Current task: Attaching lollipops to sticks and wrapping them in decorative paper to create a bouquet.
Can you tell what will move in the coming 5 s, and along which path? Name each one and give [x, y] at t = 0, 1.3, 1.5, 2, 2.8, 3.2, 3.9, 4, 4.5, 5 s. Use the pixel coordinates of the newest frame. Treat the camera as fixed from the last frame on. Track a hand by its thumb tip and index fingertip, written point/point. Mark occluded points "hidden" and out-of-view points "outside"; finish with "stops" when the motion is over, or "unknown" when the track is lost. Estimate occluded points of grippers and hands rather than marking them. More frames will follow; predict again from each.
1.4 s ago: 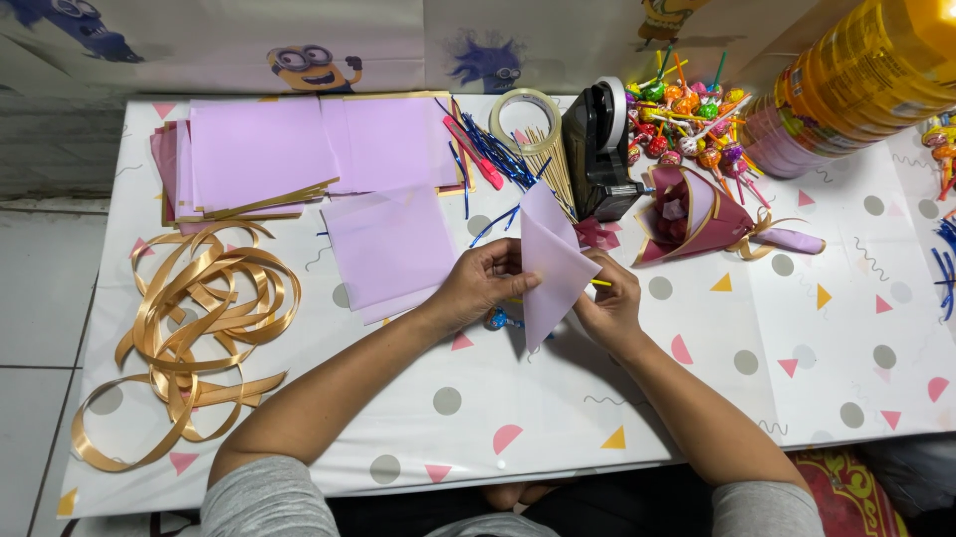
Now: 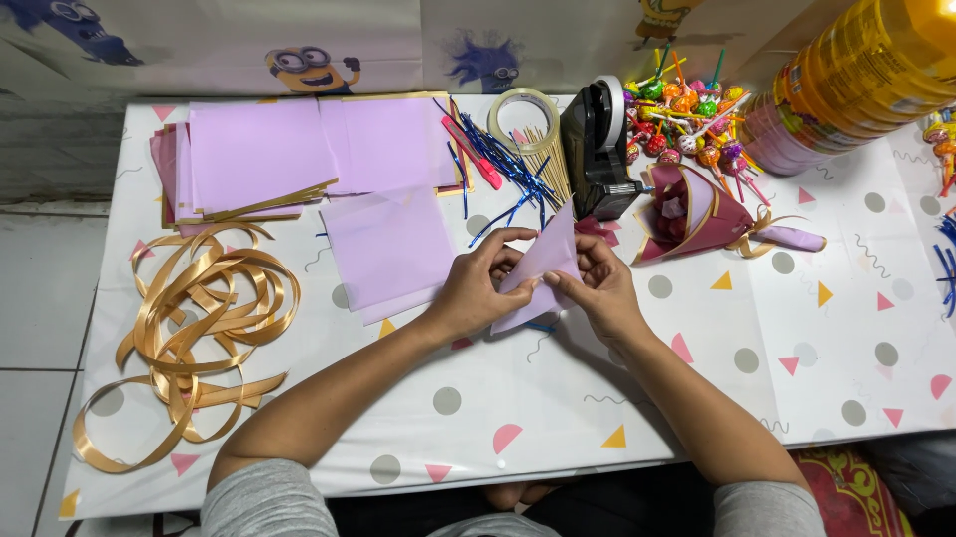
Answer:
lollipop with lilac wrapping paper: [544, 272] [551, 299] [549, 299] [545, 291] [542, 284] [538, 283] [541, 290] [544, 290] [546, 297] [535, 288]
left hand: [532, 288]/[533, 238] [535, 296]/[542, 265] [534, 291]/[542, 263] [534, 285]/[534, 256] [536, 286]/[537, 263] [537, 287]/[538, 266] [538, 299]/[543, 278] [540, 302]/[545, 281] [541, 304]/[545, 282] [535, 292]/[536, 264]
right hand: [549, 275]/[563, 241] [566, 292]/[563, 277] [555, 293]/[559, 283] [567, 312]/[558, 280] [554, 304]/[553, 282] [555, 282]/[554, 278] [546, 290]/[575, 259] [544, 292]/[576, 234] [548, 301]/[563, 300] [582, 307]/[548, 292]

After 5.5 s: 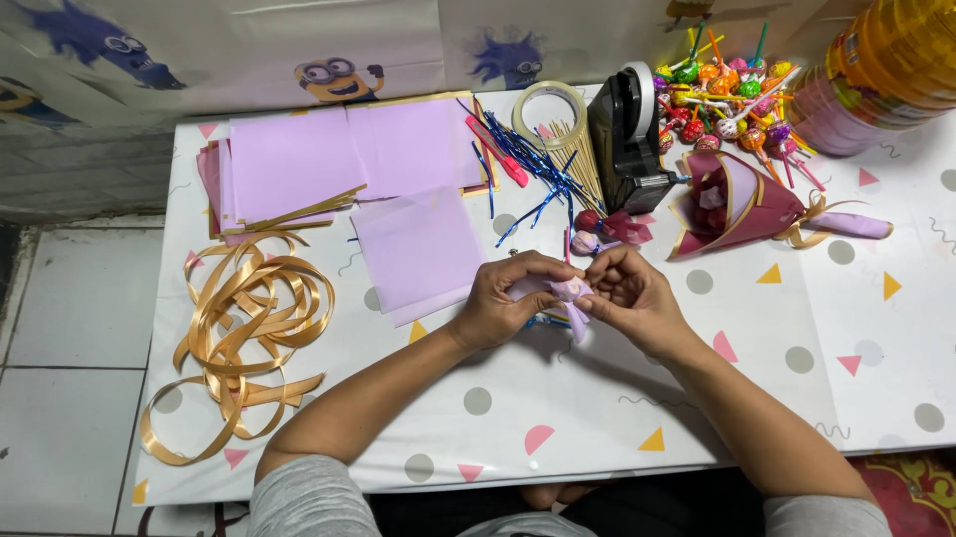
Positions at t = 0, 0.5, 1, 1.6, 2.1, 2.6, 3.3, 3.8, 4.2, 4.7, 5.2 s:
lollipop with lilac wrapping paper: [569, 295] [576, 267] [584, 262] [588, 290] [584, 274] [581, 266] [581, 262] [575, 271] [568, 266] [565, 257] [575, 265]
left hand: [567, 300]/[571, 275] [574, 296]/[573, 250] [567, 294]/[565, 264] [570, 304]/[570, 268] [562, 291]/[561, 260] [557, 285]/[555, 257] [558, 288]/[558, 263] [565, 287]/[561, 262] [564, 279]/[554, 246] [560, 276]/[550, 241] [560, 277]/[555, 238]
right hand: [581, 302]/[594, 275] [589, 284]/[618, 281] [577, 298]/[601, 305] [591, 310]/[589, 262] [613, 301]/[606, 267] [602, 288]/[630, 255] [588, 288]/[606, 254] [586, 279]/[588, 286] [564, 291]/[571, 274] [572, 275]/[557, 270] [618, 275]/[619, 252]

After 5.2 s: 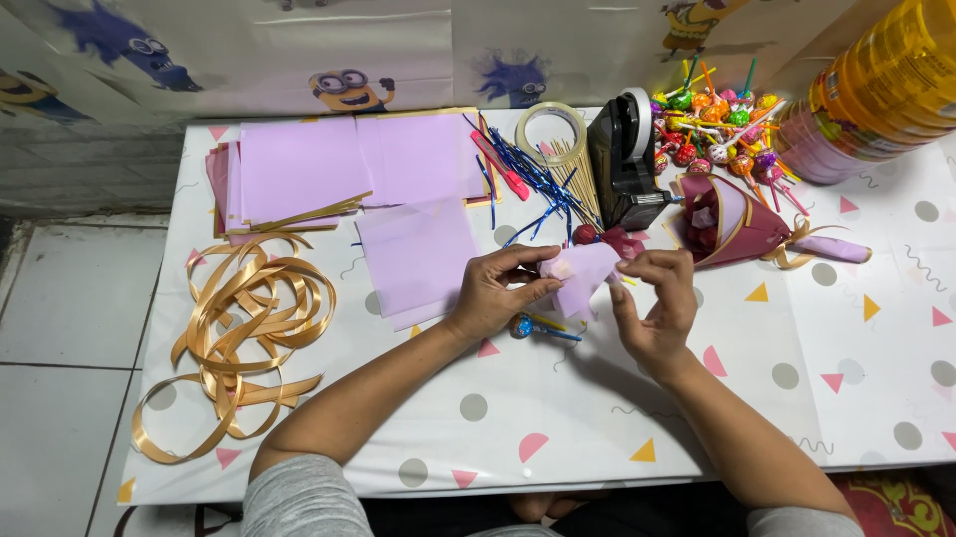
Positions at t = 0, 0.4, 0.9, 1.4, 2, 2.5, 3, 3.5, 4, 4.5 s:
lollipop with lilac wrapping paper: [577, 274] [571, 271] [579, 268] [578, 274] [574, 277] [568, 281] [562, 275] [554, 261] [567, 279] [561, 288]
right hand: [618, 285]/[619, 264] [598, 276]/[615, 258] [599, 280]/[634, 244] [602, 280]/[619, 258] [572, 291]/[585, 261] [577, 289]/[582, 281] [574, 293]/[568, 283] [557, 306]/[552, 263] [600, 286]/[597, 255] [574, 290]/[577, 294]

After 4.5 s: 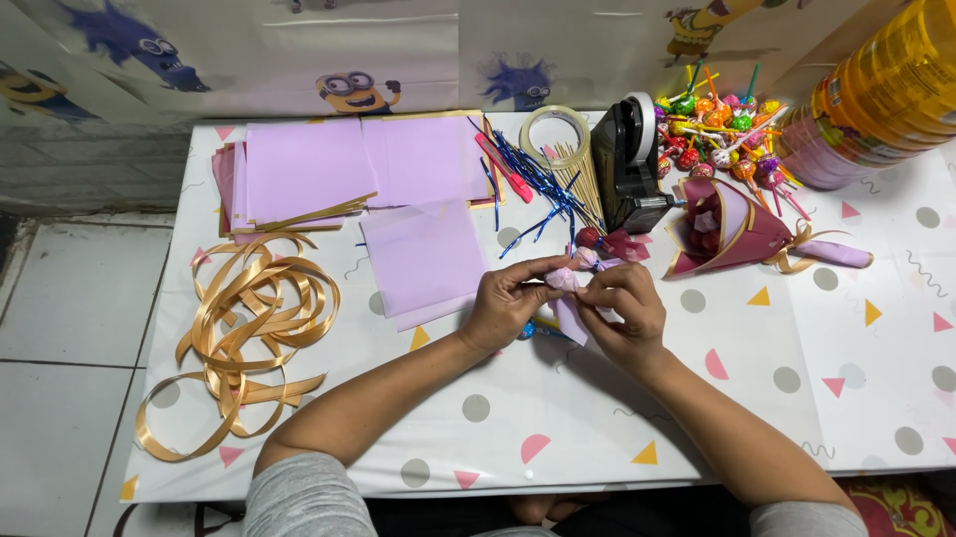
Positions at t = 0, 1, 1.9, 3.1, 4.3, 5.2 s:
lollipop with lilac wrapping paper: [565, 289] [566, 289] [555, 272] [564, 284] [557, 280] [555, 273]
right hand: [577, 291]/[580, 295] [575, 294]/[589, 276] [565, 287]/[558, 286] [575, 296]/[583, 296] [579, 301]/[591, 278] [570, 295]/[562, 286]

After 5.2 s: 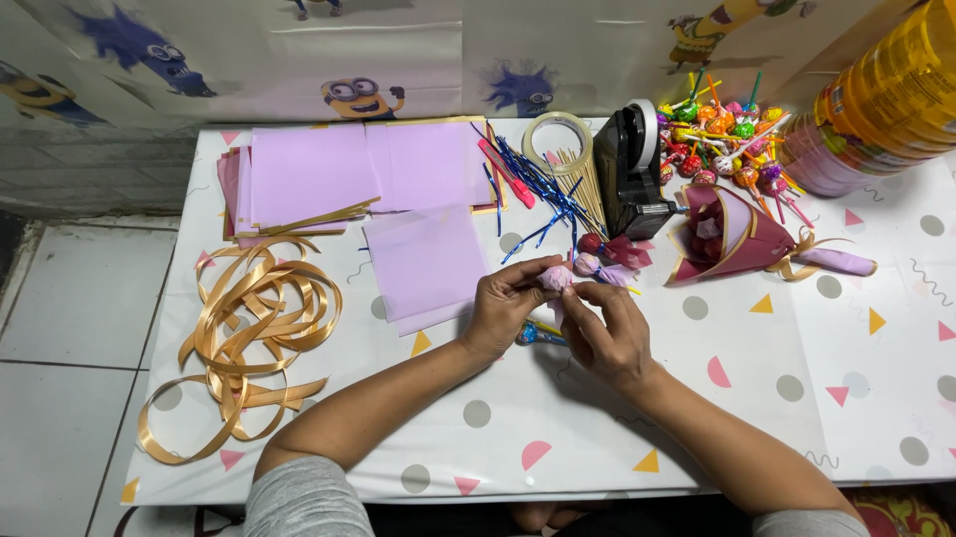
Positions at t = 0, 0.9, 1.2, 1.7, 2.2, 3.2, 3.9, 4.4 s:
lollipop with lilac wrapping paper: [556, 279] [568, 294] [572, 296] [576, 304] [585, 295] [583, 284] [581, 291] [580, 313]
left hand: [559, 289]/[558, 256] [563, 299]/[573, 273] [565, 301]/[560, 294] [573, 299]/[574, 290] [572, 308]/[575, 297] [567, 288]/[570, 279] [560, 295]/[564, 286] [572, 315]/[580, 333]
right hand: [571, 301]/[563, 292] [575, 306]/[593, 283] [571, 309]/[572, 278] [571, 309]/[578, 290] [570, 299]/[581, 288] [569, 291]/[577, 275] [572, 300]/[581, 275] [576, 324]/[573, 305]

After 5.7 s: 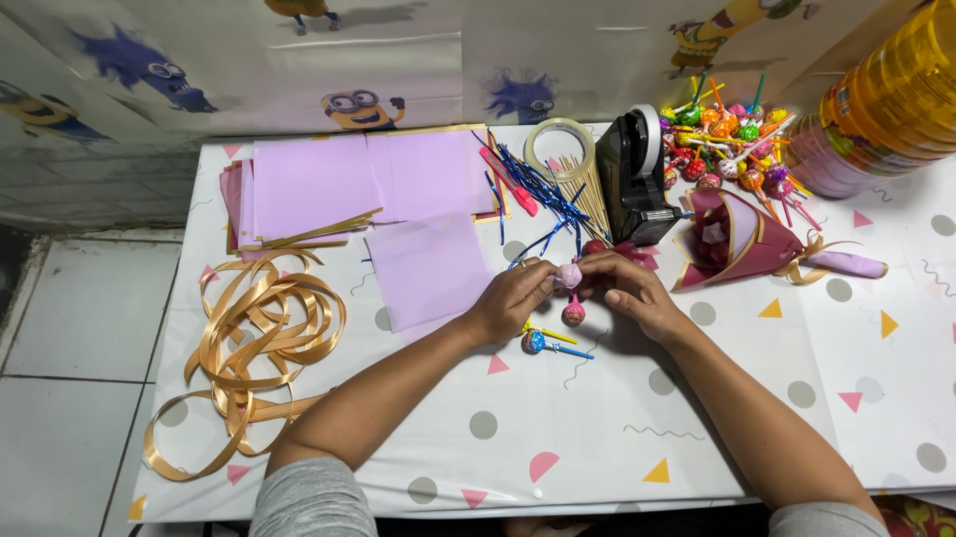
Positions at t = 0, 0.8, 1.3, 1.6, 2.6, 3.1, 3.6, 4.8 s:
lollipop with lilac wrapping paper: [568, 276] [560, 269] [562, 270] [564, 270] [566, 268] [567, 273] [574, 279] [561, 310]
left hand: [548, 276]/[560, 287] [540, 271]/[555, 281] [541, 272]/[558, 281] [541, 272]/[556, 280] [543, 268]/[558, 279] [543, 276]/[556, 287] [554, 281]/[561, 284] [555, 306]/[564, 324]
right hand: [606, 295]/[578, 269] [608, 293]/[574, 274] [608, 298]/[572, 283] [609, 293]/[575, 279] [612, 298]/[577, 286] [619, 319]/[589, 298] [578, 285]/[583, 250] [567, 313]/[554, 309]

